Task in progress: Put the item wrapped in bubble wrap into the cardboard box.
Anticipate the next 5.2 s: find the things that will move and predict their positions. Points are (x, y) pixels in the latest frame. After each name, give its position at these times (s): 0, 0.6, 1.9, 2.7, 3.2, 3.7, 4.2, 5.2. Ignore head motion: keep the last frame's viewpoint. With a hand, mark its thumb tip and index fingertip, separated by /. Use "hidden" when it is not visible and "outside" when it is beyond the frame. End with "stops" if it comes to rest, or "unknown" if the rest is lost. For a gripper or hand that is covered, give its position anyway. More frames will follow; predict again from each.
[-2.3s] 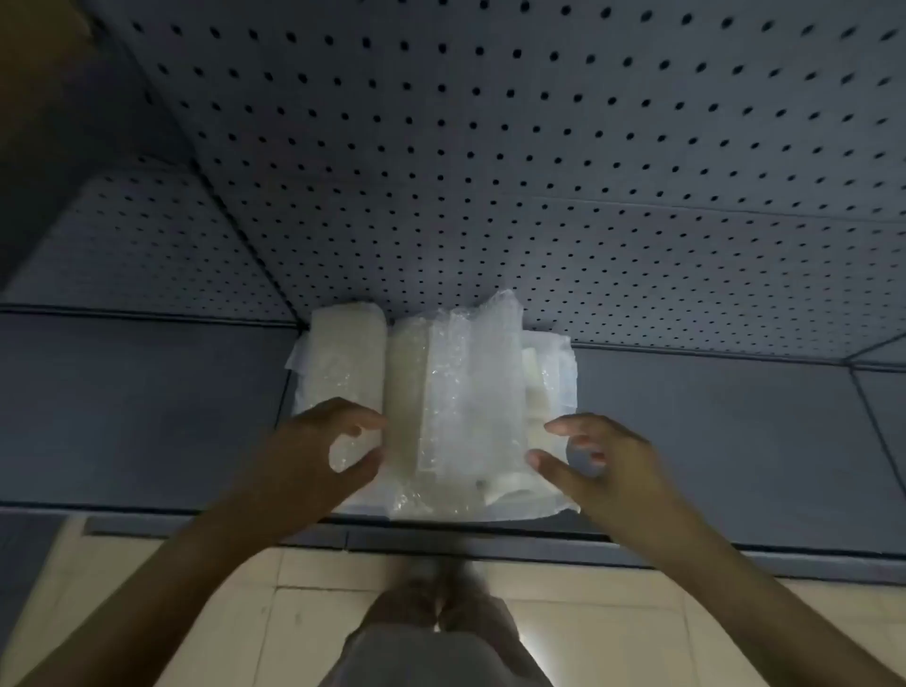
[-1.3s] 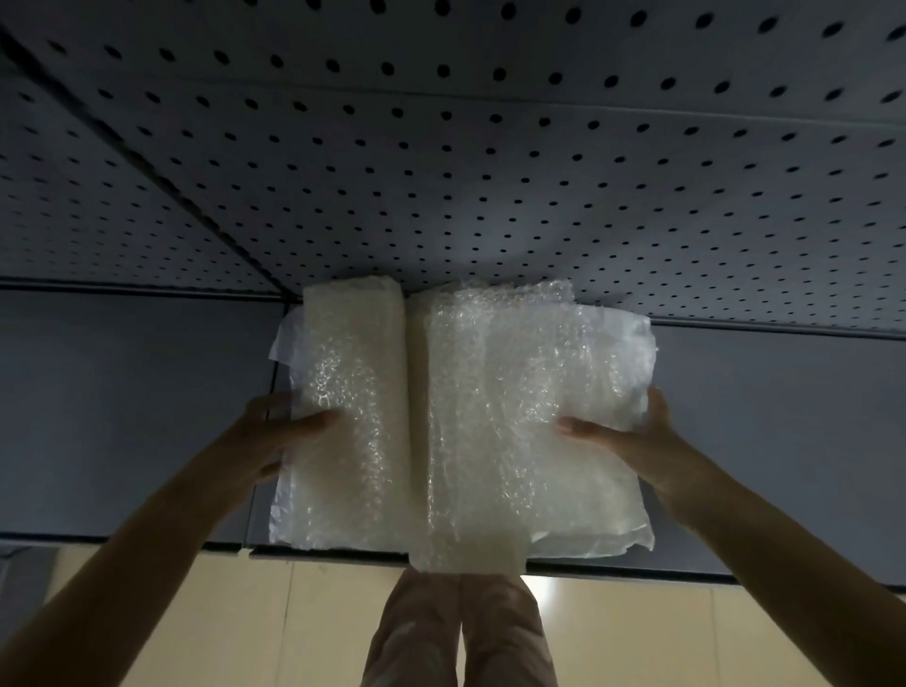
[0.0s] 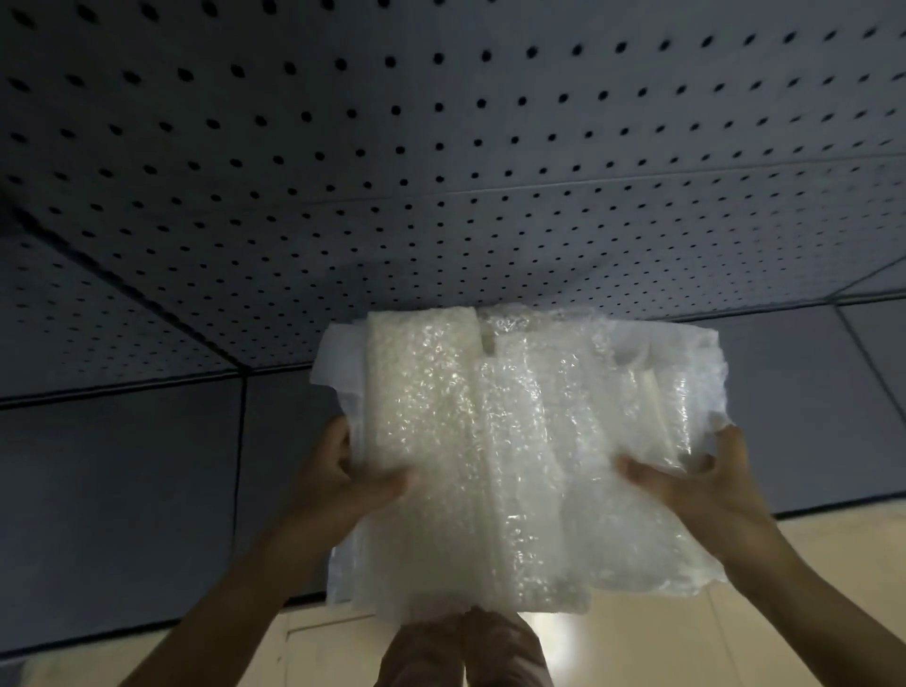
stack of white foam and bubble wrap sheets: (521, 460) outside outside outside outside outside outside outside
folded yellowish bubble wrap: (425, 460) outside outside outside outside outside outside outside
clear bubble wrap sheet: (552, 456) outside outside outside outside outside outside outside
left hand: (416, 474)/(387, 431) outside/(802, 460) outside outside outside outside outside outside
right hand: (614, 458)/(686, 410) outside outside outside outside outside outside outside

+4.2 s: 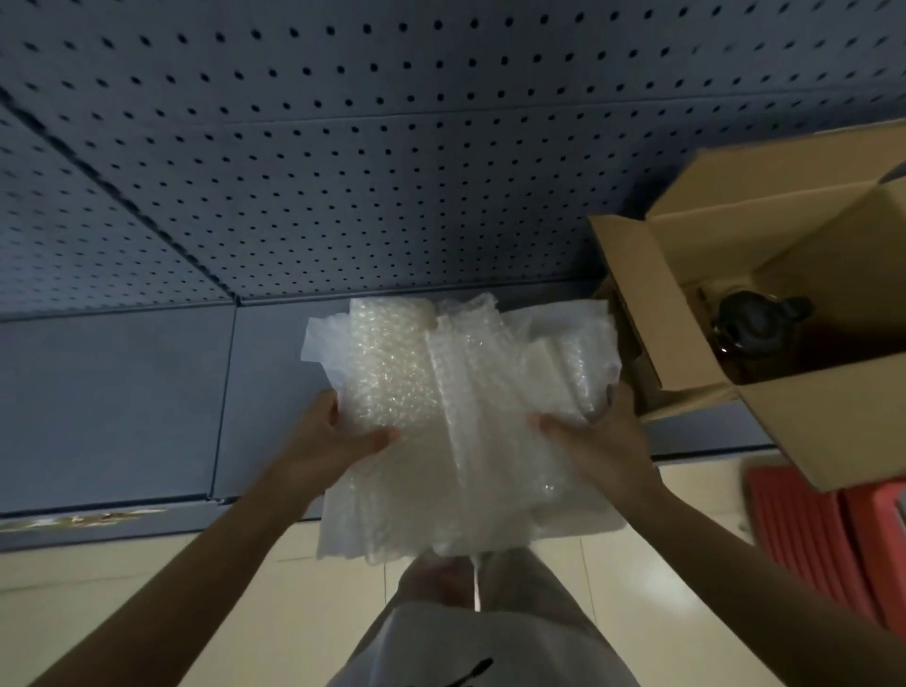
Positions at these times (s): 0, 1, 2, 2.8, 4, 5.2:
stack of white foam and bubble wrap sheets: (467, 428) (475, 380) (750, 218) stops
folded yellowish bubble wrap: (396, 422) (400, 380) (388, 384) (430, 299) (403, 284) (479, 276)
clear bubble wrap sheet: (493, 418) (509, 358) (667, 261) stops
left hand: (399, 432)/(366, 405) (393, 379)/(315, 349) (376, 378)/(338, 367) (469, 342)/(411, 294) (461, 286)/(476, 318) (572, 403)/(560, 351)
right hand: (530, 417)/(597, 371) (548, 360)/(611, 312) (500, 405)/(497, 368) (439, 345)/(457, 297) (493, 330)/(486, 324) (603, 316)/(576, 270)

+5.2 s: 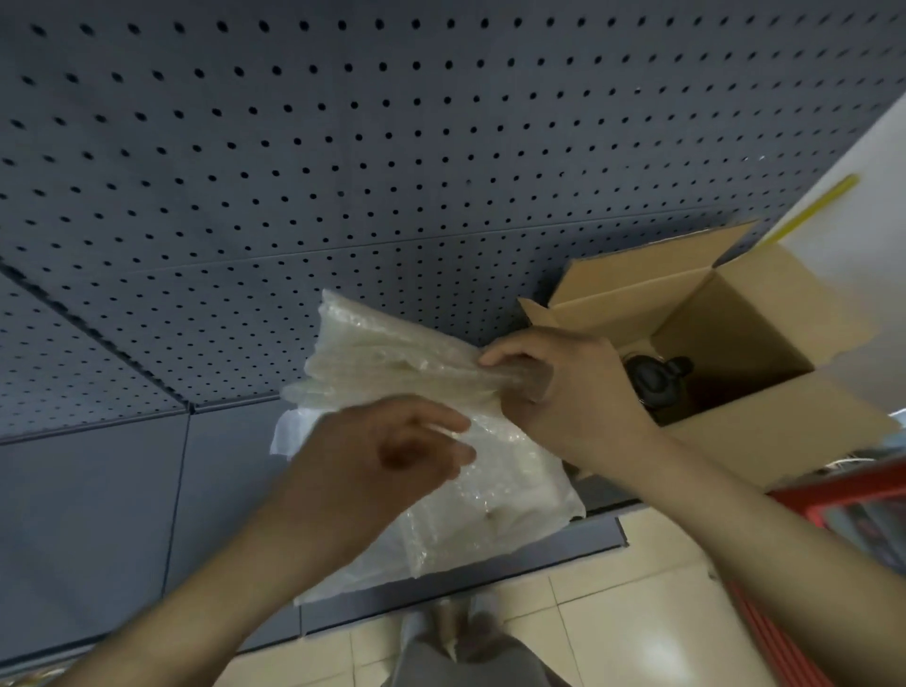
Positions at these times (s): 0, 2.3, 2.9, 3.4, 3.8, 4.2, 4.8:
folded yellowish bubble wrap: (411, 371) (681, 401) (682, 407) (685, 389) (692, 392) (682, 401) (669, 420)
left hand: (482, 463)/(473, 424) (694, 342)/(662, 365) (619, 341)/(615, 355) (705, 348)/(642, 358) (665, 416)/(648, 385) (641, 426)/(637, 401) (624, 427)/(631, 404)
right hand: (510, 392)/(483, 360) (720, 374)/(689, 363) (729, 376)/(691, 362) (723, 394)/(684, 383) (728, 394)/(690, 380) (731, 391)/(683, 379) (722, 415)/(675, 403)

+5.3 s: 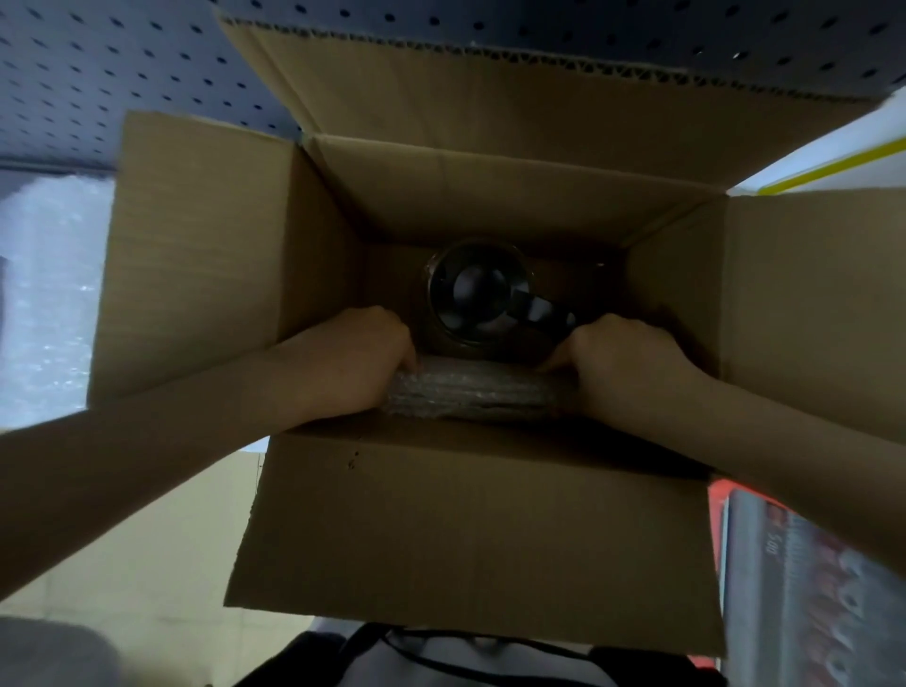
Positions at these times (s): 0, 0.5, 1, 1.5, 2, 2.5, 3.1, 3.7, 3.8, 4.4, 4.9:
clear bubble wrap sheet: (62, 283) (62, 283) (62, 283) (62, 283) (62, 283) (62, 283) (49, 299) (13, 319) outside outside outside
left hand: (388, 377)/(428, 355) (412, 386)/(439, 344) (245, 384)/(286, 308) outside outside outside outside/(34, 302) (19, 312)/(31, 311) outside outside outside
right hand: (548, 386)/(530, 365) (556, 382)/(527, 346) (449, 411)/(423, 338) (70, 458)/(89, 394) outside (21, 368)/(73, 302) (107, 294)/(155, 235) (88, 305)/(192, 247) (60, 308)/(138, 269) outside outside

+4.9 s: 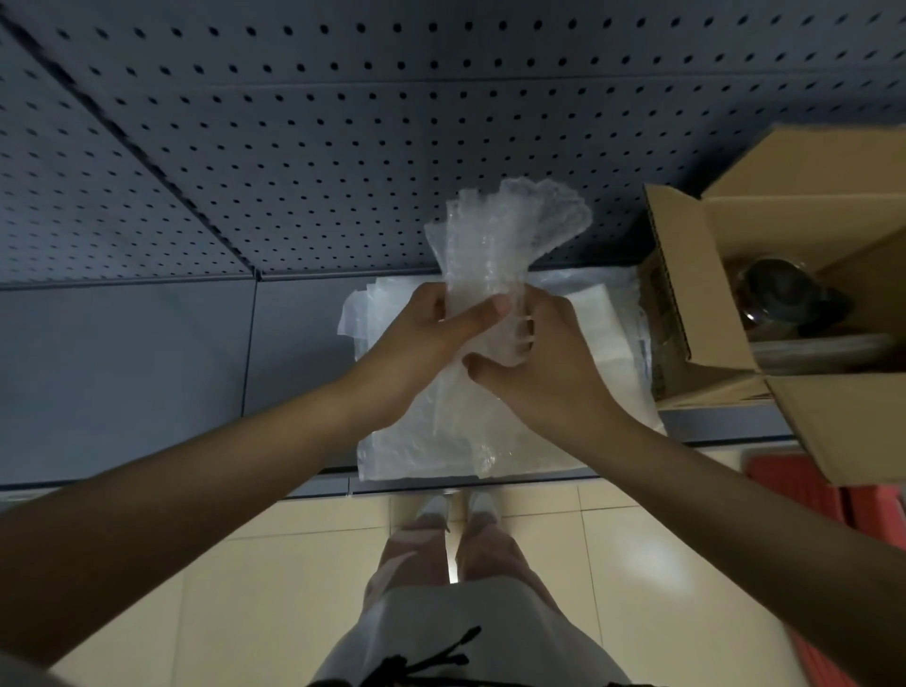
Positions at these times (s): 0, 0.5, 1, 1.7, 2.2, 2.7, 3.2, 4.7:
clear bubble wrap sheet: (493, 297) (501, 286) (464, 267) (480, 295) (467, 297) (471, 300) (484, 304) (509, 360)
left hand: (507, 300)/(513, 303) (455, 309)/(450, 290) (446, 292)/(451, 264) (436, 292)/(450, 282) (434, 286)/(459, 278) (452, 325)/(468, 302) (463, 278)/(471, 271) (459, 376)/(474, 325)
right hand: (459, 354)/(483, 298) (564, 276)/(571, 270) (516, 253)/(501, 271) (512, 275)/(492, 267) (514, 274)/(483, 269) (486, 292)/(488, 266) (469, 361)/(509, 264) (536, 404)/(530, 331)

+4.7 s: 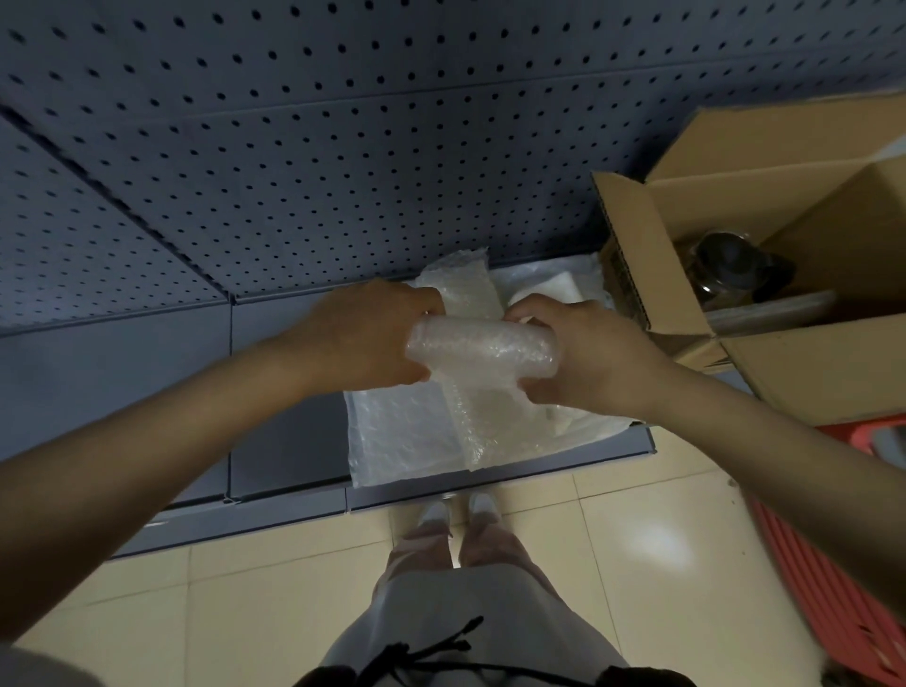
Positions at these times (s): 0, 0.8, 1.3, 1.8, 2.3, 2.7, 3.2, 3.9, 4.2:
clear bubble wrap sheet: (481, 348) (614, 295) (840, 247) (801, 248) (776, 225) (775, 236) (767, 246) (681, 279) (658, 300)
left hand: (436, 370)/(446, 320) (542, 299)/(565, 246) (804, 235)/(832, 201) (813, 198)/(756, 190) (801, 245)/(760, 168) (799, 275)/(792, 222) (816, 226)/(754, 199) (705, 256)/(705, 234) (700, 278)/(699, 255)
right hand: (512, 388)/(499, 320) (650, 358)/(654, 278) (853, 262)/(843, 198) (815, 220)/(805, 208) (787, 214)/(761, 211) (745, 214)/(715, 195) (767, 244)/(743, 203) (674, 268)/(686, 248) (659, 282)/(664, 258)

